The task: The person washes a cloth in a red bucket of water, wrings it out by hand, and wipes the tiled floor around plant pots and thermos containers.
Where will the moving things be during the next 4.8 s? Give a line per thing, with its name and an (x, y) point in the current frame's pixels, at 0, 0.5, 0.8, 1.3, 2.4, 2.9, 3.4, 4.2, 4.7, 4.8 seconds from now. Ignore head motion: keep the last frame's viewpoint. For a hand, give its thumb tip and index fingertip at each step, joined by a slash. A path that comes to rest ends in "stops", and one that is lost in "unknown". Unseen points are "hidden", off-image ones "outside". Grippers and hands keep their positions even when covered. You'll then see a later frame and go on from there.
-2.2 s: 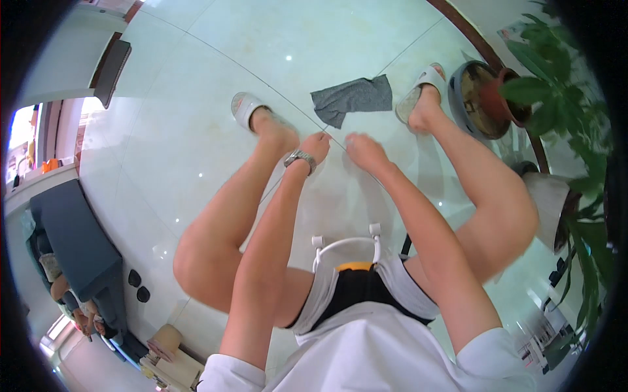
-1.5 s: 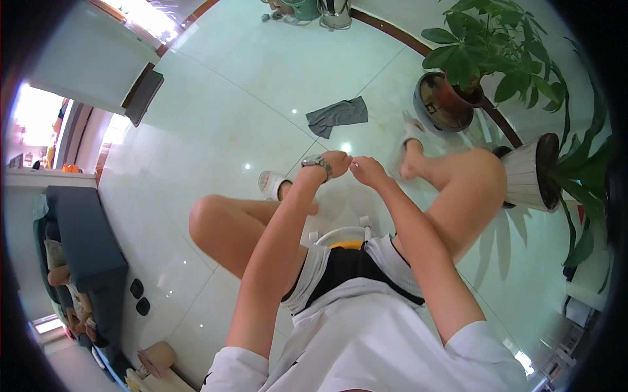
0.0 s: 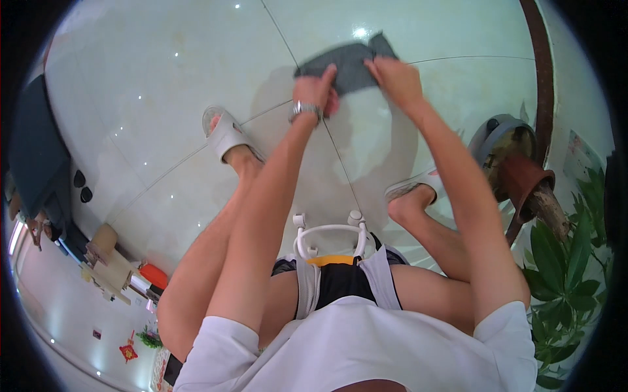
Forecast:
gray cleaning cloth: (349, 67) (385, 42) (402, 131) (479, 84) (436, 118) (436, 119) (434, 120) (435, 119) (444, 115) (444, 120)
money tree in brown pot on wheeled base: (521, 178) (521, 178) (521, 178) (521, 178) (522, 168) (526, 161) (536, 131) (525, 36) (512, 21) (512, 21)
left hand: (340, 64)/(337, 93) (375, 58)/(368, 89) (393, 140)/(381, 164) (465, 88)/(454, 102) (422, 117)/(406, 131) stops
right hand: (370, 64)/(384, 70) (390, 45)/(400, 56) (403, 130)/(405, 138) (486, 92)/(477, 102) (504, 187)/(501, 174) (492, 179)/(495, 180) (499, 148)/(503, 154) (501, 63)/(507, 76) (423, 127)/(434, 111) (415, 136)/(426, 118)

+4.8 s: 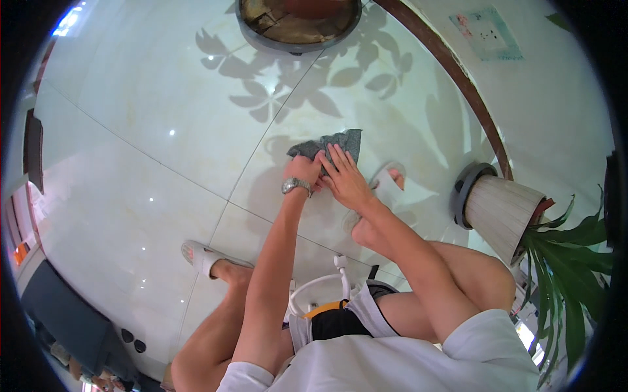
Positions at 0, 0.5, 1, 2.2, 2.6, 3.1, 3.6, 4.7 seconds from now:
gray cleaning cloth: (329, 146) (346, 117) (399, 66) (285, 93) (297, 183) (276, 136) (313, 209) (292, 215)
left hand: (323, 153)/(321, 176) (351, 161)/(339, 135) (389, 77)/(386, 62) (266, 126)/(255, 107) (299, 220)/(280, 201) (278, 169)/(256, 156) (321, 238)/(310, 228) (440, 227)/(423, 217)
right hand: (325, 175)/(321, 154) (351, 138)/(347, 118) (393, 80)/(397, 65) (283, 121)/(279, 102) (305, 215)/(296, 195) (276, 173)/(273, 149) (322, 234)/(313, 217) (489, 276)/(488, 262)

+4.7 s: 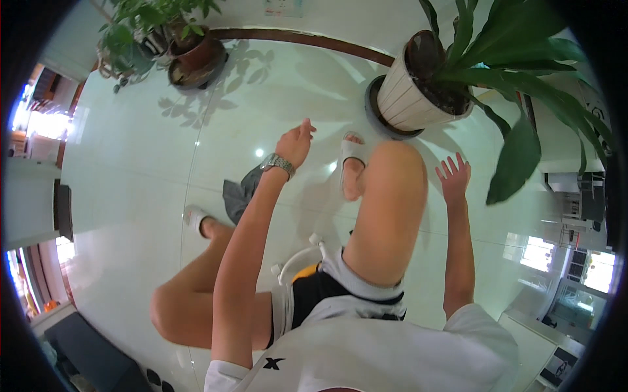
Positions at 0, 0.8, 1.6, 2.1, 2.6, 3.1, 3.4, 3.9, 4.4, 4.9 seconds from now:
gray cleaning cloth: (240, 193) (240, 193) (240, 193) (240, 193) (240, 193) (240, 193) (240, 193) (240, 193) (251, 201) (251, 187)
long-leaf plant in white ribbed pot on wheeled base: (417, 93) (420, 96) (406, 81) (388, 67) (371, 66) (336, 61) (338, 46) (329, 47) stops
left hand: (309, 116)/(314, 130) (395, 74)/(398, 72) (372, 72)/(373, 67) (338, 70)/(340, 61) (300, 70)/(311, 64) (257, 67)/(273, 57) (247, 55)/(264, 47) (246, 131)/(244, 119) (257, 205)/(240, 201) (262, 196)/(247, 186)
right hand: (468, 158)/(458, 150) (464, 121)/(469, 111) (448, 98)/(449, 87) (451, 82)/(437, 72) (432, 73)/(421, 63) (374, 58)/(381, 46) (394, 53)/(377, 41) (368, 104)/(367, 103) (272, 213)/(259, 200) (277, 201)/(263, 190)

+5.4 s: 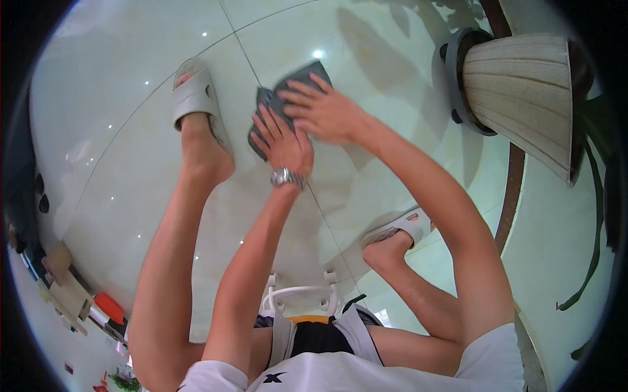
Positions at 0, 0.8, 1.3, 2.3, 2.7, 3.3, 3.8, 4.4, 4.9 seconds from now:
gray cleaning cloth: (285, 100) (352, 99) (381, 111) (366, 194) (366, 194) (362, 168) (377, 225) (386, 236) (423, 137)
left hand: (297, 125)/(269, 108) (371, 146)/(356, 103) (385, 139)/(375, 106) (325, 245)/(319, 233) (328, 238)/(322, 218) (334, 166)/(312, 135) (368, 235)/(349, 206) (378, 263)/(369, 233) (424, 143)/(411, 108)
right hand: (296, 123)/(287, 109) (367, 115)/(364, 91) (381, 119)/(398, 99) (351, 263)/(351, 254) (337, 250)/(337, 235) (345, 164)/(348, 138) (364, 225)/(362, 207) (382, 244)/(378, 228) (418, 128)/(419, 107)

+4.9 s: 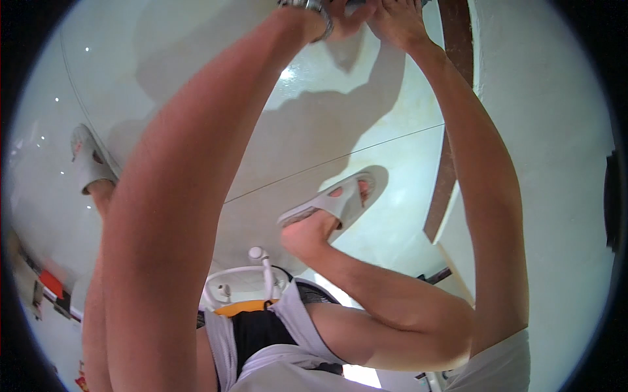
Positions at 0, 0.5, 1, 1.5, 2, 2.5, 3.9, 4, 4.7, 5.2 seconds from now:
gray cleaning cloth: (361, 6) (364, 123) (386, 62) (270, 39) (228, 62) (231, 178) (233, 166) (233, 164) (264, 169) (260, 126)
left hand: (367, 18)/outside (360, 183)/(355, 140) (378, 113)/(374, 76) (270, 83)/(266, 40) (234, 86)/(220, 52) (243, 191)/(232, 164) (235, 166)/(218, 136) (234, 166)/(217, 139) (269, 183)/(250, 158) (287, 148)/(262, 119)
right hand: (361, 7)/outside (365, 131)/(364, 100) (386, 78)/(404, 51) (292, 64)/(312, 26) (258, 58)/(270, 22) (247, 165)/(248, 134) (236, 176)/(239, 147) (234, 174)/(237, 145) (268, 190)/(264, 161) (275, 133)/(278, 108)

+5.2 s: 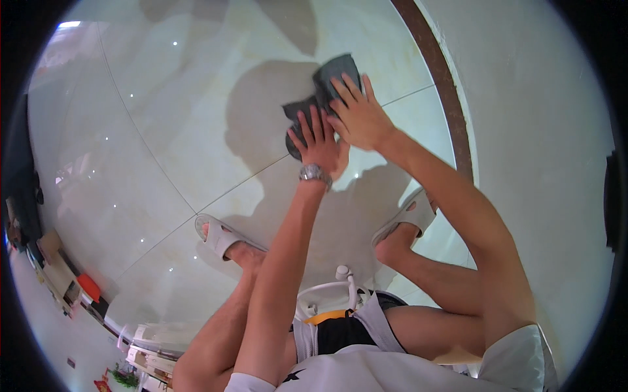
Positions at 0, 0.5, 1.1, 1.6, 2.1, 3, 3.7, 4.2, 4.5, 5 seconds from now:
gray cleaning cloth: (320, 102) (305, 84) (336, 82) (361, 82) (365, 79) (372, 73) (382, 83) (365, 164) (325, 88) (323, 186)
left hand: (348, 139)/(321, 111) (339, 124)/(313, 99) (326, 9)/outside (377, 115)/(363, 85) (352, 45)/(342, 24) (369, 80)/(355, 57) (390, 97)/(381, 73) (362, 195)/(364, 172) (320, 119)/(312, 93) (335, 213)/(324, 193)
right hand: (334, 119)/(335, 98) (314, 98)/(300, 71) outside (376, 89)/(379, 60) (355, 30)/(357, 9) (369, 77)/(377, 46) (384, 95)/(397, 67) (365, 178)/(382, 151) (324, 103)/(339, 73) (332, 198)/(329, 174)

